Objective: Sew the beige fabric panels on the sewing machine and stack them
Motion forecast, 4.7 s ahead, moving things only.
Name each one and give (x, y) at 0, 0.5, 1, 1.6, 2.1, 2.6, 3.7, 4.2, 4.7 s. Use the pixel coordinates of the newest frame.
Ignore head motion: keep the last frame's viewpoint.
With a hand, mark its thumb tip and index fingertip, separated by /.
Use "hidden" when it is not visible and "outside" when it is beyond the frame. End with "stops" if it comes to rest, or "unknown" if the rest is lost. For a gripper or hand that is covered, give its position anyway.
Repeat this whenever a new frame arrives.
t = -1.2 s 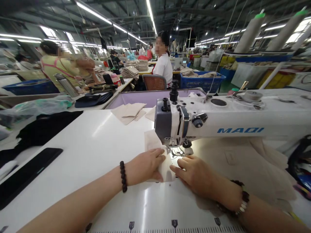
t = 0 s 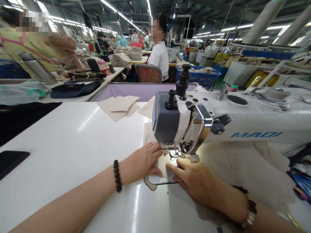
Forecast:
folded beige fabric panel: (156, 152) (156, 152) (156, 150) (156, 148) (153, 135) (145, 132) (133, 175) (136, 163) (134, 148)
left hand: (164, 175)/(166, 155) (164, 176)/(166, 156) (164, 174)/(166, 154) (163, 173)/(163, 176) (162, 160)/(164, 159) (162, 163)/(162, 159) (164, 191)/(164, 193) (162, 175)/(168, 173) (160, 158)/(166, 156)
right hand: (176, 176)/(172, 172) (176, 175)/(171, 171) (176, 174)/(170, 169) (176, 176)/(170, 171) (177, 171)/(169, 162) (176, 171)/(169, 163) (178, 185)/(176, 189) (175, 177)/(171, 176) (176, 173)/(169, 164)

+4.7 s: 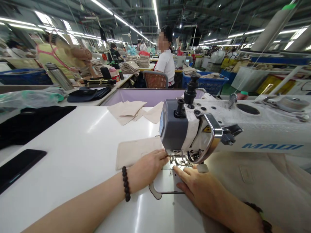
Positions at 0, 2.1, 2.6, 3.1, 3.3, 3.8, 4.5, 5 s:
folded beige fabric panel: (141, 153) (136, 127) stops
beige fabric panel with patch: (251, 183) (251, 183) (251, 183) (261, 190) (267, 194) outside hidden outside
left hand: (166, 165)/(172, 163) (148, 152)/(157, 144) (145, 152)/(156, 144) (144, 152)/(156, 144) (144, 152)/(156, 144) (144, 151)/(157, 144) outside outside
right hand: (182, 182)/(175, 172) (237, 185)/(231, 185) (237, 182)/(227, 186) unknown

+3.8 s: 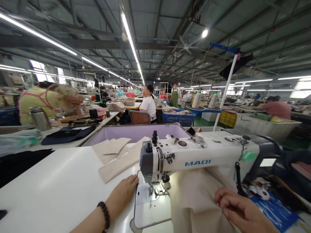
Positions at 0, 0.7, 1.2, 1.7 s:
beige fabric panel with patch: (202, 202) outside outside outside
left hand: (127, 188)/(140, 179) outside outside outside
right hand: (221, 211)/(226, 221) outside outside outside

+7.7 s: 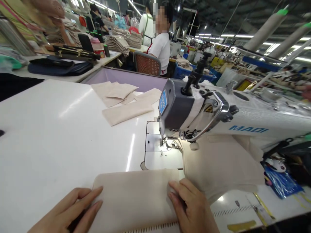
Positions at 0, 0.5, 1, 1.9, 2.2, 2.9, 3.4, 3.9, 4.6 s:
beige fabric panel with patch: (138, 199) (136, 197) (141, 199) (140, 196) (128, 202) (142, 168) (156, 150) (156, 145) (155, 144)
right hand: (174, 192)/(168, 186) (173, 190)/(167, 184) (170, 194)/(160, 186) (142, 213)/(143, 181) (140, 221)/(143, 183) (154, 189)/(152, 176) (173, 163)/(164, 160) (177, 161)/(165, 158) (178, 159)/(165, 156)

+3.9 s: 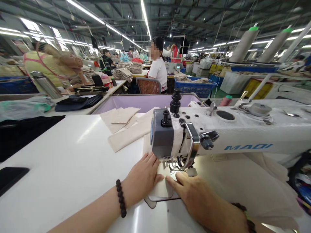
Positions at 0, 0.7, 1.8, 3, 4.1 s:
beige fabric panel with patch: (158, 170) (157, 168) (155, 155) (132, 190) (134, 170)
left hand: (163, 175)/(161, 166) (162, 174)/(159, 168) (164, 178)/(165, 182) (169, 192)/(164, 182) (163, 181)/(167, 182)
right hand: (183, 188)/(169, 185) (183, 184)/(169, 181) (181, 183)/(168, 175) stops

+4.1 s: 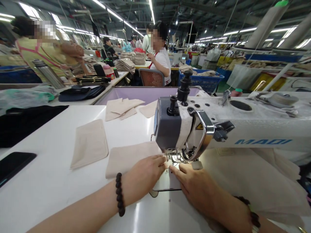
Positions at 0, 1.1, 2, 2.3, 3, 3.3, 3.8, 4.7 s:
beige fabric panel with patch: (136, 160) (126, 147) (154, 163) (159, 160) (158, 158) (159, 158) (156, 153) (154, 140)
left hand: (164, 172)/(168, 173) (133, 147)/(144, 134) (157, 182)/(162, 168) (163, 175)/(166, 161) (162, 174)/(166, 163) (162, 172)/(166, 161) (164, 180)/(164, 183) (163, 167)/(168, 167)

